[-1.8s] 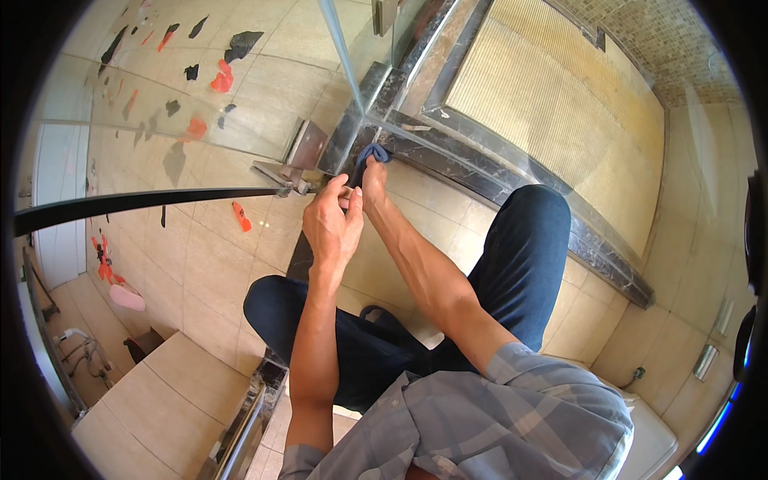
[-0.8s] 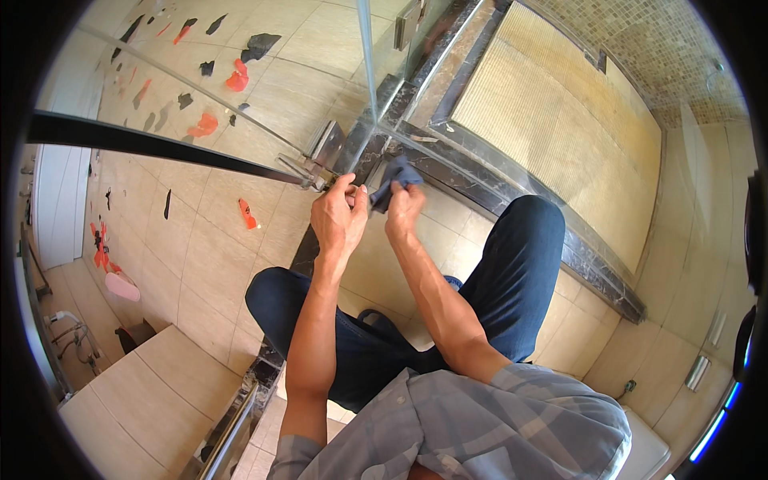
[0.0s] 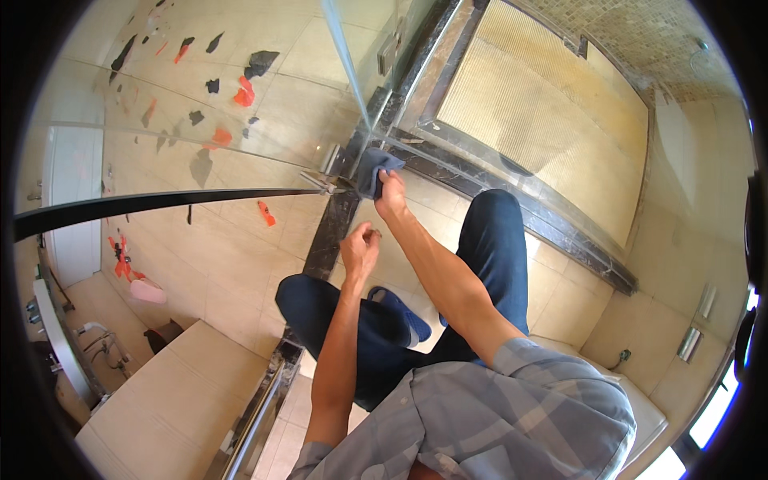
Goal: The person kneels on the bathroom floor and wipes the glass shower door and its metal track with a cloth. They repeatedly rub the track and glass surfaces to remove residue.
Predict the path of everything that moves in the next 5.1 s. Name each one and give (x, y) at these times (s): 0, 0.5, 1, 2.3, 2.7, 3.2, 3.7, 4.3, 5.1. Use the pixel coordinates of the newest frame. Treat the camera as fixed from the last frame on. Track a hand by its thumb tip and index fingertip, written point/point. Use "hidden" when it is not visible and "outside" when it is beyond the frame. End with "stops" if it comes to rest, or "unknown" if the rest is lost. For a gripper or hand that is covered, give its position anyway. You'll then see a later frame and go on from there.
blue-gray cleaning cloth: (377, 172) (405, 266) (441, 446) hidden hidden hidden hidden hidden hidden
left hand: (377, 231)/(371, 223) (355, 287)/(377, 273) outside/(415, 445) unknown
right hand: (378, 168)/(377, 166) (446, 222)/(406, 229) (498, 424)/(474, 389) unknown

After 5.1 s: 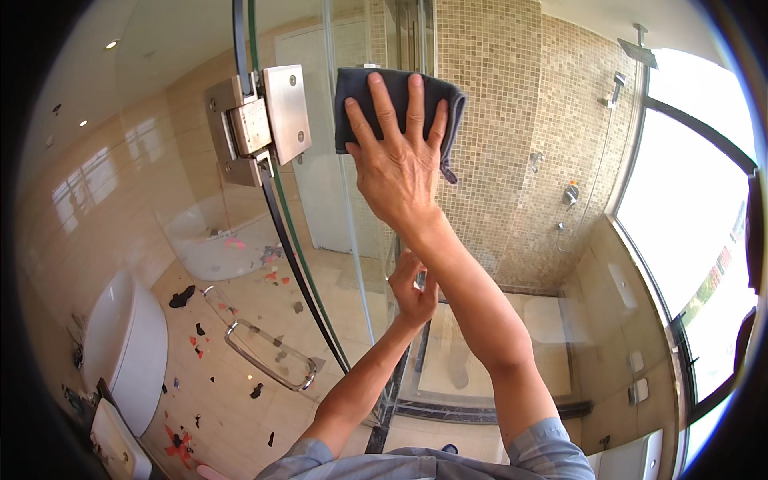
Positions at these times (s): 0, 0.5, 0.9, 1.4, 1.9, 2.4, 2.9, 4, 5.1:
blue-gray cleaning cloth: (397, 115) (494, 138) (591, 159) (664, 179) (643, 229) (672, 241) (663, 245) (591, 286) (546, 246)
left hand: (434, 263)/(431, 261) (442, 252)/(445, 251) (512, 258)/(511, 253) (592, 270)/(595, 264) (597, 275)/(598, 272) (594, 275)/(596, 273) (593, 277)/(594, 274) (603, 313)/(605, 303) (557, 282)/(554, 265)
right hand: (355, 146)/(357, 108) (451, 169)/(458, 122) (551, 177)/(570, 140) (637, 185)/(656, 159) (619, 240)/(633, 214) (659, 243)/(676, 228) (647, 252)/(660, 232) (564, 292)/(582, 272) (516, 267)/(520, 235)

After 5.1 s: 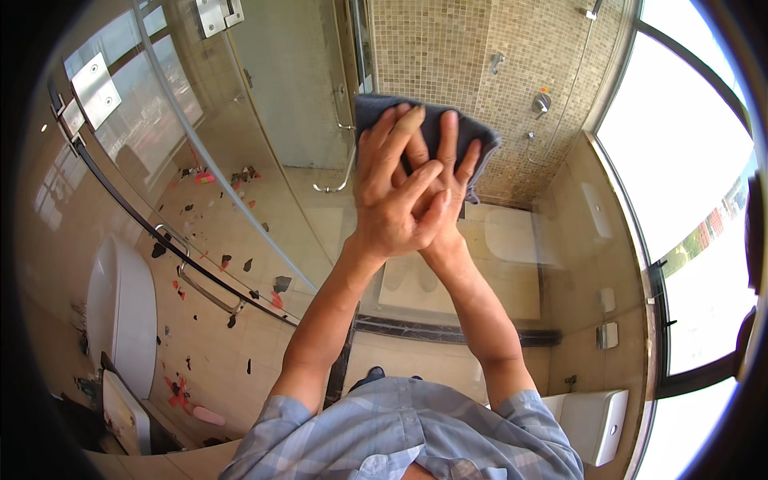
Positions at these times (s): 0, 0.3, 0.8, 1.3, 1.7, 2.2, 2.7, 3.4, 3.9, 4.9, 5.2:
blue-gray cleaning cloth: (425, 140) (393, 183) (391, 117) (360, 181) (299, 173) (264, 155) (237, 119) (284, 221) (293, 230) (330, 244) (336, 244)
left hand: (442, 191)/(436, 167) (394, 223)/(395, 201) (423, 136)/(420, 115) (386, 194)/(387, 179) (324, 181)/(318, 162) (285, 160)/(280, 143) (256, 123)/(251, 101) (300, 226)/(293, 216) (293, 226)/(283, 228) (329, 242)/(318, 253) (335, 236)/(337, 258)
right hand: (388, 169)/(382, 126) (407, 227)/(401, 208) (371, 211)/(374, 194) (362, 295)/(361, 298) (335, 313)/(333, 314) (298, 269)/(297, 254) (248, 258)/(233, 240) (299, 306)/(288, 292) (303, 310)/(295, 299) (327, 330)/(318, 319) (321, 332)/(312, 319)

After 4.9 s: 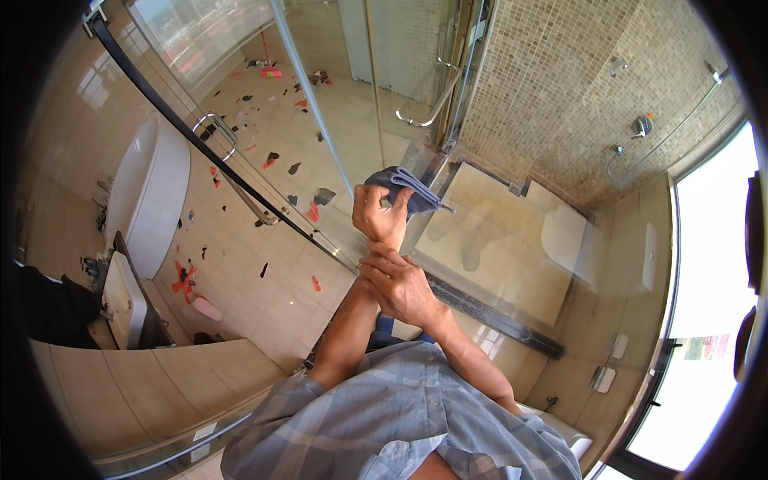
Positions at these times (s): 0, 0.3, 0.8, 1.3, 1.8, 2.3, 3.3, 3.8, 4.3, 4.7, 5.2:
blue-gray cleaning cloth: (406, 190) (412, 191) (421, 186) (473, 229) (502, 219) (466, 205) (562, 248) (562, 261) (596, 301) (601, 277) (546, 292)
left hand: (405, 187)/(388, 195) (415, 183)/(407, 207) (436, 196)/(421, 197) (470, 229)/(463, 231) (505, 226)/(489, 235) (452, 197)/(450, 216) (551, 247)/(528, 266) (531, 236)/(513, 249) (548, 264)/(538, 264) (550, 259)/(545, 257) (555, 281)/(554, 274)
right hand: (373, 285)/(368, 271) (366, 286)/(361, 270) (358, 268)/(356, 256) (408, 252)/(406, 240) (512, 238)/(513, 234) (464, 212)/(471, 211) (558, 251)/(565, 262) (540, 257)/(567, 252) (584, 291)/(603, 302) (577, 272)/(609, 276) (537, 284)/(554, 294)

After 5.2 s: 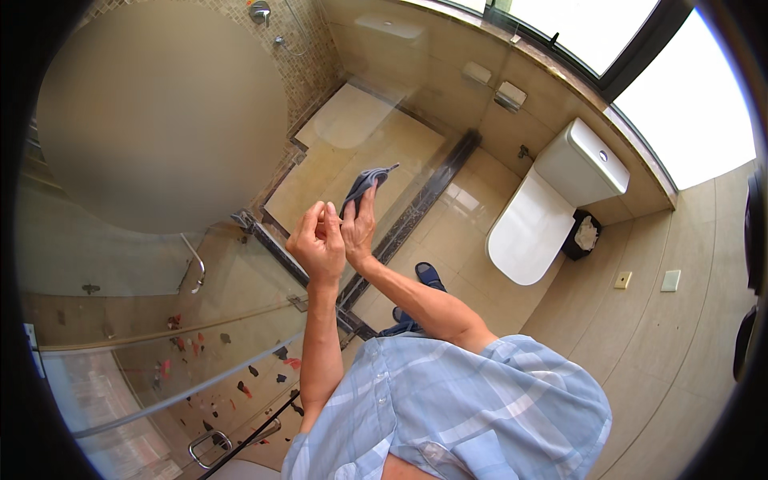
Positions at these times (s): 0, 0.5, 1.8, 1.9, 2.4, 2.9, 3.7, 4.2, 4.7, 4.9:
blue-gray cleaning cloth: (366, 187) (404, 137) (374, 116) (354, 111) (352, 183) (352, 148) (289, 198) (315, 256) (257, 307) (282, 293)
left hand: (328, 205)/(324, 201) (327, 206)/(320, 202) (340, 170)/(330, 165) (323, 180)/(316, 172) (340, 227)/(350, 230) (348, 244)/(363, 249) (300, 244)/(296, 237) (309, 270)/(320, 272) (255, 321)/(262, 312) (277, 310)/(285, 304)
right hand: (353, 199)/(372, 176) (399, 136)/(415, 121) (363, 143)/(372, 112) (350, 141)/(342, 113) (348, 215)/(335, 202) (346, 183)/(327, 175) (295, 250)/(272, 234) (334, 273)/(317, 274) (277, 325)/(257, 322) (304, 310)/(283, 312)

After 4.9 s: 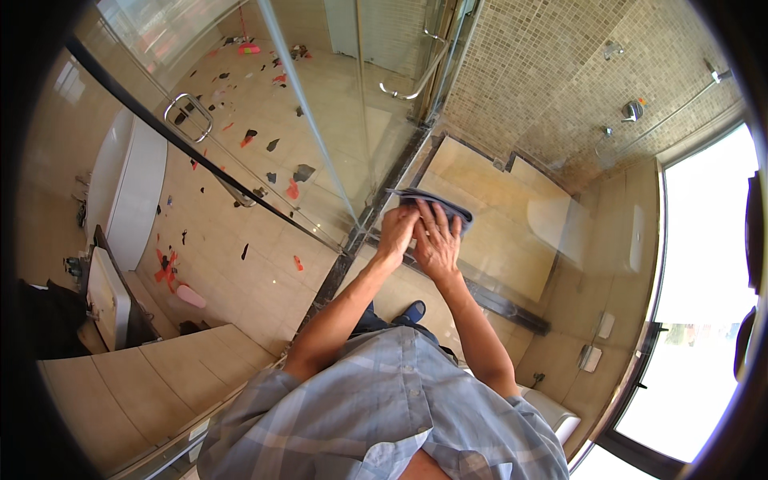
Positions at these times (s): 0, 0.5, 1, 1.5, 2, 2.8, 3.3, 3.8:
blue-gray cleaning cloth: (434, 209) (412, 111) outside outside (383, 127) hidden hidden (462, 8)
left hand: (415, 205)/(421, 212) (351, 157)/(354, 144) (304, 128)/(301, 116) (277, 129)/(278, 115) (326, 124)/(333, 117) (412, 98)/(420, 91) (489, 129)/(494, 122) (389, 138)/(393, 114)
right hand: (418, 234)/(413, 212) (367, 152)/(375, 110) (337, 15)/outside outside (356, 157)/(345, 126) unknown

